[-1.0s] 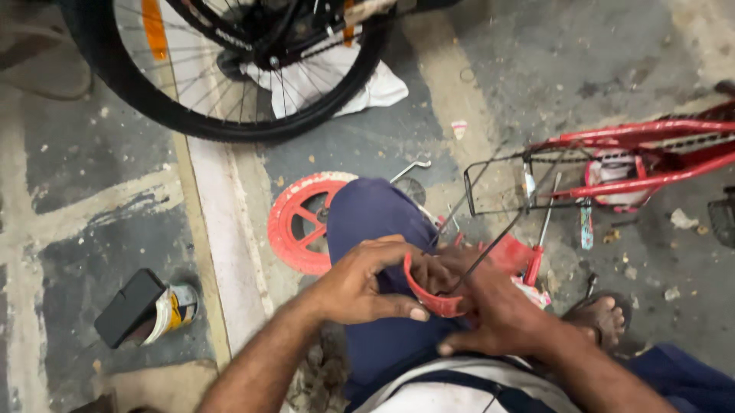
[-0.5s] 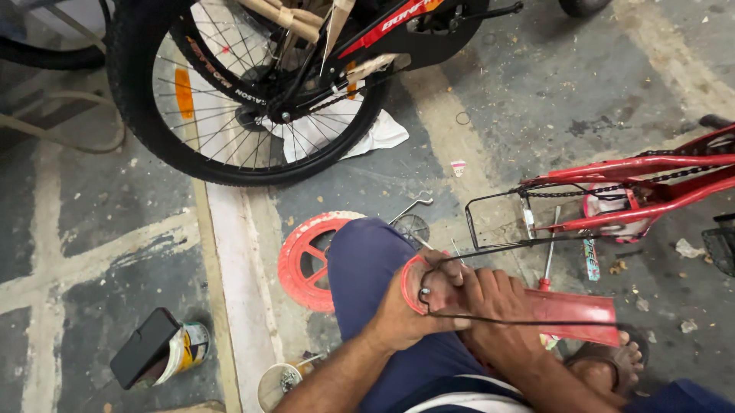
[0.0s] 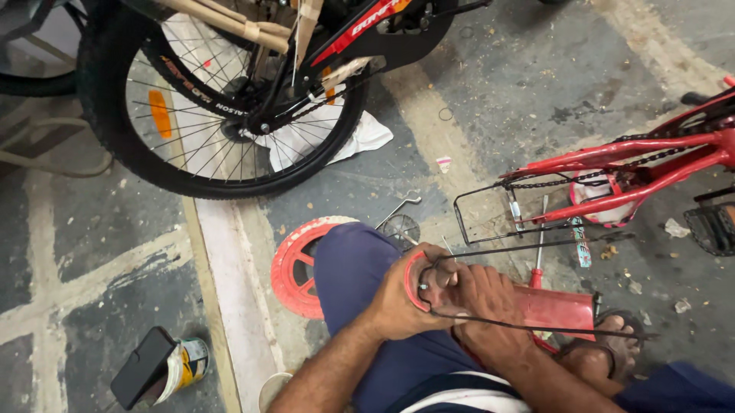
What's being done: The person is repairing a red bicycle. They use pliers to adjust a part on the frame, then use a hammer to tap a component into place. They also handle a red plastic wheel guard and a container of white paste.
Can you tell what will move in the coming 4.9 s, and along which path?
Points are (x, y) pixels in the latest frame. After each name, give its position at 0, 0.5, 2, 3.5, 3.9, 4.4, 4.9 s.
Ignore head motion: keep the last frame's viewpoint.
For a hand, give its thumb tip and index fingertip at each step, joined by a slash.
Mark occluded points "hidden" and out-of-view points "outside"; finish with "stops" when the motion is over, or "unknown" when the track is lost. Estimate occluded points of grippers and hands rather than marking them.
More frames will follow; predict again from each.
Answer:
red plastic mudguard with black wire stay: (517, 306) (469, 287) (465, 277) (444, 239) (437, 253) (439, 264) (453, 288)
red-handled pliers: hidden hidden hidden hidden hidden (668, 342) (487, 311)
left hand: (463, 322)/(449, 263) (458, 324)/(454, 255) (445, 302)/(430, 243) (444, 266)/(422, 228) (426, 287)/(409, 249) (432, 298)/(422, 254) (440, 326)/(445, 278)
right hand: (445, 306)/(455, 269) (446, 309)/(443, 278) (536, 300)/(502, 269) (468, 316)/(469, 298) (543, 335)/(531, 317) (618, 371)/(599, 343) (518, 362)/(498, 314)

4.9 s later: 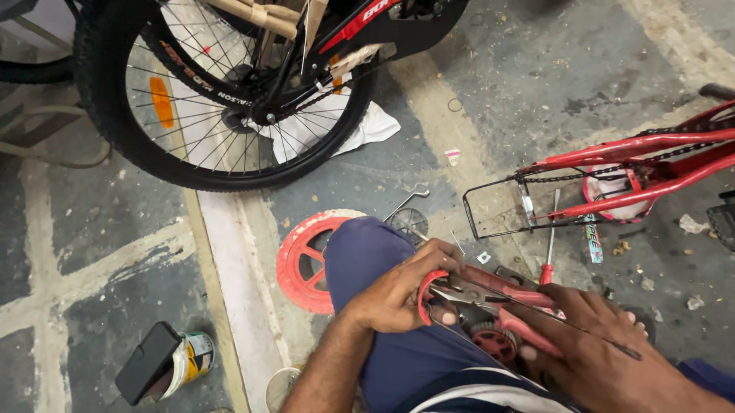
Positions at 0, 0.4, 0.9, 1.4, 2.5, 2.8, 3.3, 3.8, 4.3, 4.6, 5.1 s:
red plastic mudguard with black wire stay: (469, 285) (468, 283) (469, 283) (470, 291) (470, 286) (473, 290) (470, 290) (474, 294) (475, 303) (464, 302) (460, 319)
red-handled pliers: (500, 306) (494, 318) (494, 326) (493, 325) (498, 312) (497, 327) (498, 325) (497, 337) (500, 336) (514, 298) (483, 291)
left hand: (455, 323)/(461, 274) (453, 326)/(462, 274) (453, 332)/(461, 279) (451, 332)/(463, 277) (457, 329)/(465, 273) (455, 337)/(465, 288) (455, 333)/(466, 280) (453, 336)/(465, 285) (456, 329)/(465, 277) (450, 326)/(455, 262) (428, 319)/(432, 256)
right hand: (532, 358)/(511, 310) (531, 374)/(524, 350) (530, 380)/(503, 332) (526, 384)/(499, 323) (524, 363)/(511, 317) (519, 382)/(498, 335) (523, 378)/(510, 326) (540, 386)/(511, 335) (555, 402)/(510, 352) (547, 367)/(524, 306) (537, 314)/(512, 282)

